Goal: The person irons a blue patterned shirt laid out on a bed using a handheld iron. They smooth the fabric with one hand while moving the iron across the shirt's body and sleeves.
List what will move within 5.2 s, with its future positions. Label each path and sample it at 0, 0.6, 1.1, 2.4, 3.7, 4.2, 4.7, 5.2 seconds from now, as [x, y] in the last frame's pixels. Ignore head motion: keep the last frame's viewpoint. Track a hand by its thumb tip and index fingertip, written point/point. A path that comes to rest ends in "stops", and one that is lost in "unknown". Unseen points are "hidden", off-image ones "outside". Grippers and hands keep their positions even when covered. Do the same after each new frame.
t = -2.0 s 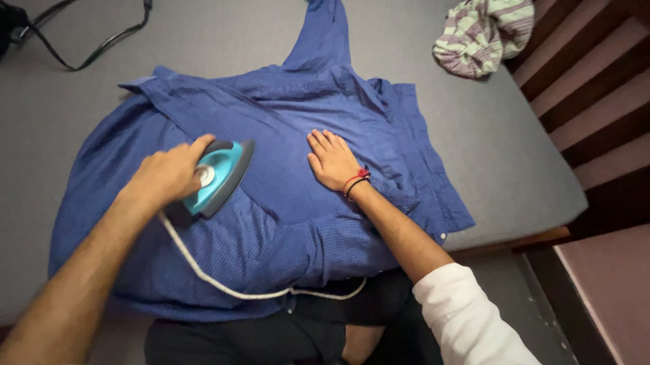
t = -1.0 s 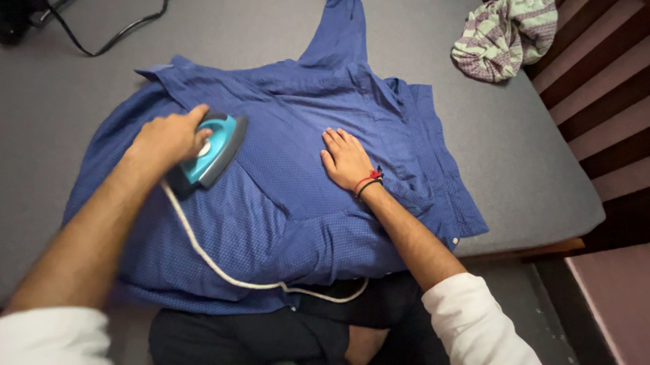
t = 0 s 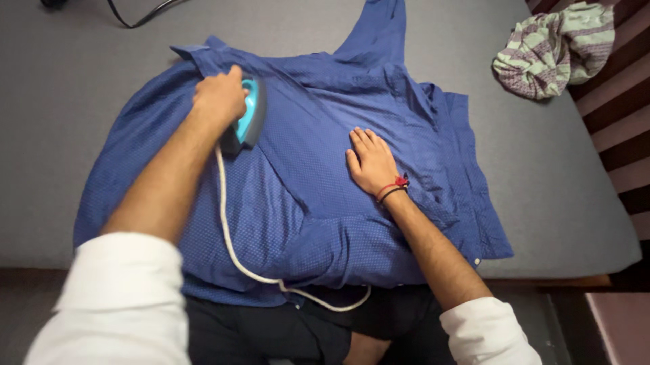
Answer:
teal and grey iron: [243, 116] [244, 137] [262, 104] [243, 111] [263, 119] [279, 133] [281, 140] [280, 105]
left hand: [246, 92]/[233, 79] [248, 116]/[236, 100] [257, 88]/[251, 66] [235, 96]/[221, 70] [257, 106]/[254, 86] [272, 119]/[273, 101] [272, 129]/[273, 96] [274, 83]/[263, 59]

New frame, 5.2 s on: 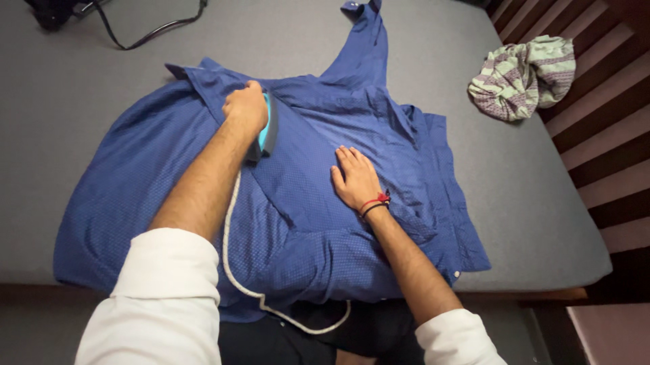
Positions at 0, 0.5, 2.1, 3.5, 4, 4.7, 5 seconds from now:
teal and grey iron: [263, 126] [244, 145] [235, 163] [226, 156] [233, 152] [243, 148] [243, 167]
smartphone: hidden hidden [476, 349] outside stops
left hand: [257, 105]/[246, 84] [235, 129]/[229, 105] [231, 147]/[217, 124] [229, 154]/[220, 131] unknown
right hand: [333, 169]/[339, 149] [327, 170]/[333, 152] [460, 358]/[492, 356] [308, 170]/[322, 148] [299, 175]/[315, 155] [309, 178]/[325, 158] [310, 178]/[326, 158]

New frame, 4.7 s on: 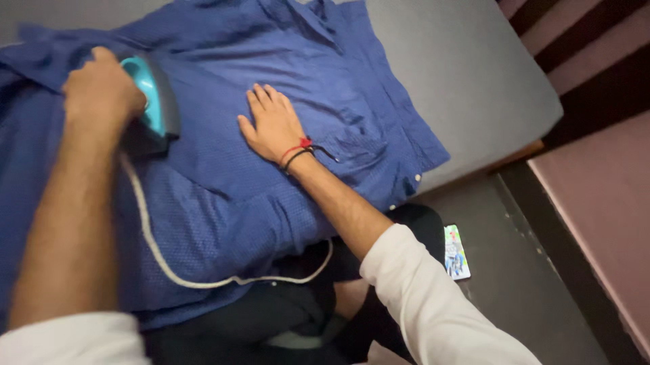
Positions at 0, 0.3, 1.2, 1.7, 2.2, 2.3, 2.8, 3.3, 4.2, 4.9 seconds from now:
teal and grey iron: [147, 103] [155, 127] [149, 111] [142, 82] [135, 107] [134, 99] [113, 78] [103, 87] [108, 108] [106, 128]
left hand: [127, 95]/[95, 64] [139, 113]/[111, 87] [133, 99]/[91, 57] [117, 56]/[69, 27] [119, 95]/[70, 50] [114, 85]/[63, 44] [92, 55]/[35, 18] [79, 70]/[27, 31] [82, 91]/[42, 64] [84, 114]/[51, 94]

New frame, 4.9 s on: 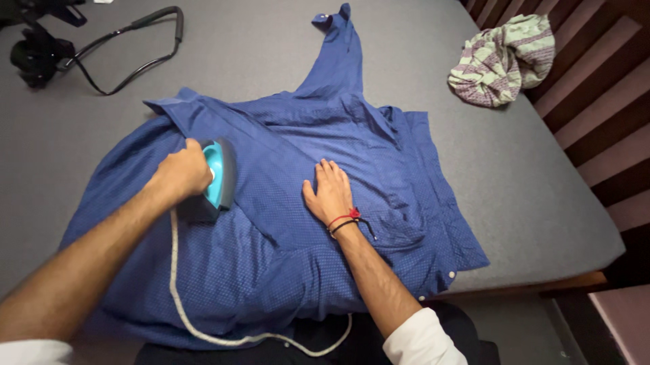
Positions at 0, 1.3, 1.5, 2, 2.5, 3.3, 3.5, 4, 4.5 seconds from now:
teal and grey iron: [210, 179] [242, 205] [239, 180] [240, 173] [256, 217] [245, 226] [266, 208] [331, 204] [310, 191]
left hand: [202, 167]/[187, 152] [232, 190]/[223, 173] [230, 165]/[218, 146] [233, 162]/[223, 140] [227, 159]/[222, 145] [209, 167]/[196, 151] [216, 170]/[198, 152] [218, 167]/[201, 149] [216, 167]/[195, 148]
right hand: [307, 183]/[320, 164] [311, 182]/[324, 164] [311, 183]/[324, 165] [312, 182]/[325, 165] [323, 177]/[327, 161] [229, 191]/[232, 187] [255, 179]/[246, 166] [329, 187]/[293, 176] [301, 175]/[281, 169]

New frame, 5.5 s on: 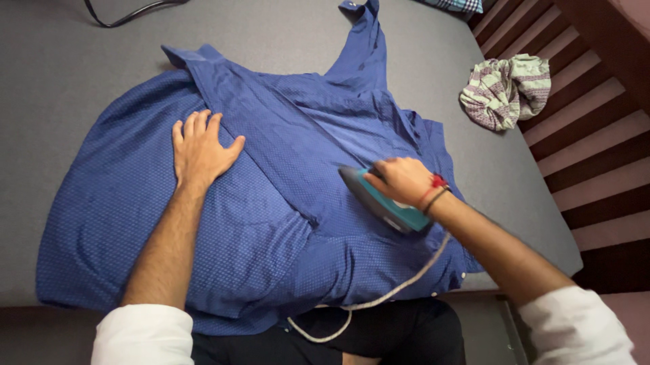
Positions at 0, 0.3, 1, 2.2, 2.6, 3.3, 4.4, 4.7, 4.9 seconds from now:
teal and grey iron: [388, 200] [347, 164] [300, 181] [348, 177] [352, 173] [331, 187] [363, 196] [357, 192] [337, 166]
left hand: [241, 140]/[215, 113] [237, 138]/[215, 113] [217, 116]/[193, 97] [200, 89]/[180, 65] [204, 90]/[188, 68] [206, 92]/[183, 67] [200, 92]/[184, 73] [282, 138]/[276, 119] [282, 143]/[269, 117]
right hand: [365, 177]/[379, 173] [324, 136]/[342, 138] [271, 149]/[293, 150] [319, 153]/[337, 154] [324, 142]/[344, 147] [301, 167]/[317, 164] [339, 165]/[357, 168] [338, 160]/[355, 165] [319, 132]/[335, 138]

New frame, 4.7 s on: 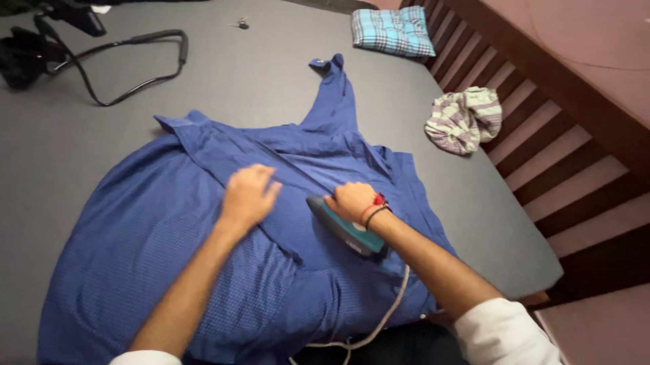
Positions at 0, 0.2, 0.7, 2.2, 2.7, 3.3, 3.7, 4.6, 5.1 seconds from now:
teal and grey iron: [347, 226] [326, 204] [291, 176] [296, 207] [262, 160] [331, 207] [337, 213] [318, 236] [291, 203]
left hand: [271, 183]/[264, 167] [272, 188]/[259, 167] [232, 183]/[210, 165] [214, 178]/[198, 155] [217, 180]/[201, 156] [221, 179]/[207, 160] [224, 178]/[211, 161] stops
right hand: [325, 197]/[342, 201] [305, 175]/[321, 179] [274, 149]/[288, 151] [265, 189]/[285, 187] [240, 131]/[256, 131] [303, 180]/[322, 182] [310, 186]/[329, 190] [294, 224]/[311, 218] [267, 176]/[285, 177]

